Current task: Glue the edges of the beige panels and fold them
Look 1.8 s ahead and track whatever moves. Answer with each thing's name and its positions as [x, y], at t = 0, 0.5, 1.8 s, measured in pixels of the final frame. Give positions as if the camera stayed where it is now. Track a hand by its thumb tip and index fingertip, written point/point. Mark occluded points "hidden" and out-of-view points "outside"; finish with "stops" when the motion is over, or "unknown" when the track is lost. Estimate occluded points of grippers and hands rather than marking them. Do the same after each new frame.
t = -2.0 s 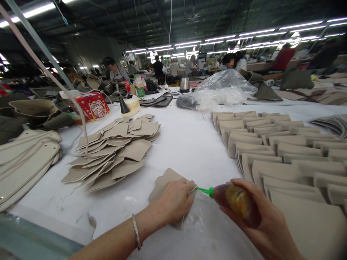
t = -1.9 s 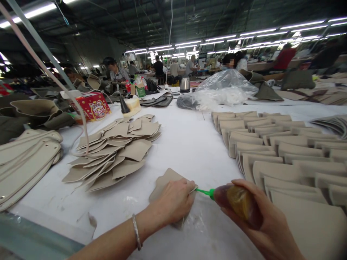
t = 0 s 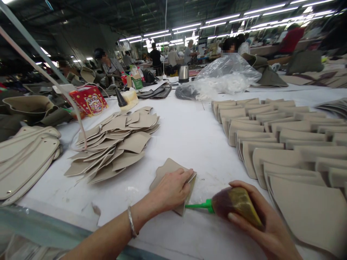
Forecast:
glue bottle with green nozzle: [234, 205] [233, 212] [240, 188]
right hand: [229, 205]/[232, 188] [230, 210]/[232, 189] [234, 193]/[240, 174]

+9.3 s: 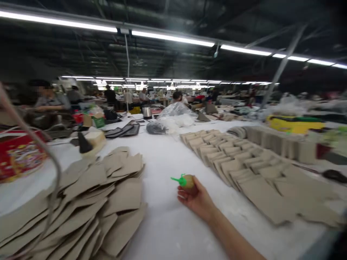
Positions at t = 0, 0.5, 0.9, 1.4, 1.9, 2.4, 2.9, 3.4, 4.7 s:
glue bottle with green nozzle: [188, 183] [190, 180] [214, 182] [236, 201] [235, 211] [224, 214] [227, 214] [222, 213] [226, 211]
right hand: [193, 175]/[184, 181] [196, 173]/[186, 179] [225, 175]/[209, 177] [237, 200]/[228, 190] [232, 215]/[230, 194] [216, 223]/[217, 200] [220, 221]/[221, 198] [219, 225]/[219, 197] [220, 216]/[220, 196]

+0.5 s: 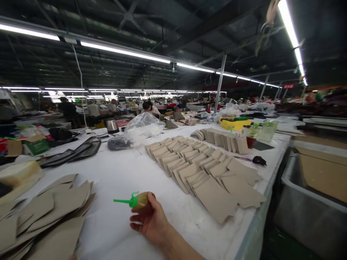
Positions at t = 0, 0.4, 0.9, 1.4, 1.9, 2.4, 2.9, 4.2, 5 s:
glue bottle with green nozzle: [142, 202] [156, 201] [178, 217] [177, 230] [161, 240] [166, 237] [162, 238] [168, 233] [170, 250]
right hand: [149, 192]/[137, 203] [166, 191]/[153, 197] [176, 217]/[174, 205] [172, 236]/[174, 209] [153, 256]/[155, 224] [159, 251]/[163, 218] [157, 256]/[162, 218] [162, 241]/[165, 215] [166, 259]/[167, 231]

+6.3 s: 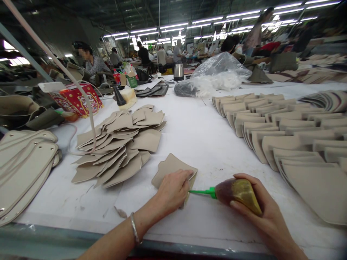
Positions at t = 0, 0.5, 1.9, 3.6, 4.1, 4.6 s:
glue bottle with green nozzle: [237, 194] [239, 184] outside hidden hidden [313, 194]
beige panel: [173, 176] [173, 176] [268, 180] hidden hidden [332, 198]
beige panel: [147, 139] [147, 139] [147, 139] [146, 140] [149, 138] [180, 186]
left hand: [185, 181]/[194, 174] [186, 180]/[195, 173] [277, 199]/[264, 195] [169, 153]/[167, 142] [143, 136]/[154, 136] [195, 183]/[193, 172]
right hand: [231, 197]/[236, 180] [233, 184]/[240, 169] unknown

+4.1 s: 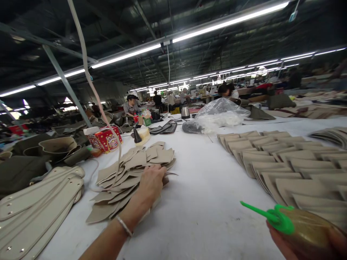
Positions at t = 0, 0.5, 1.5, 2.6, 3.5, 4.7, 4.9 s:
glue bottle with green nozzle: hidden [333, 258] hidden [246, 232] [249, 231] outside [250, 249]
beige panel: [160, 176] [192, 240] [181, 220] [182, 220] [182, 221] stops
left hand: [156, 176]/[165, 176] [208, 235]/[205, 220] [195, 225]/[205, 222] [197, 227]/[206, 228] [196, 227]/[206, 222] [195, 229]/[204, 220] [195, 229]/[204, 220]

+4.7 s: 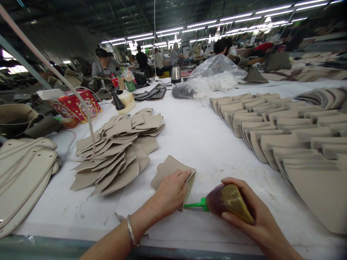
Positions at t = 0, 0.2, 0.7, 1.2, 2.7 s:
glue bottle with green nozzle: [228, 201] [235, 193] [234, 192] [232, 194] [232, 199]
right hand: [223, 203]/[226, 182] [227, 198]/[231, 179] [229, 196]/[233, 177] [227, 194]/[232, 174] [226, 200]/[229, 183]

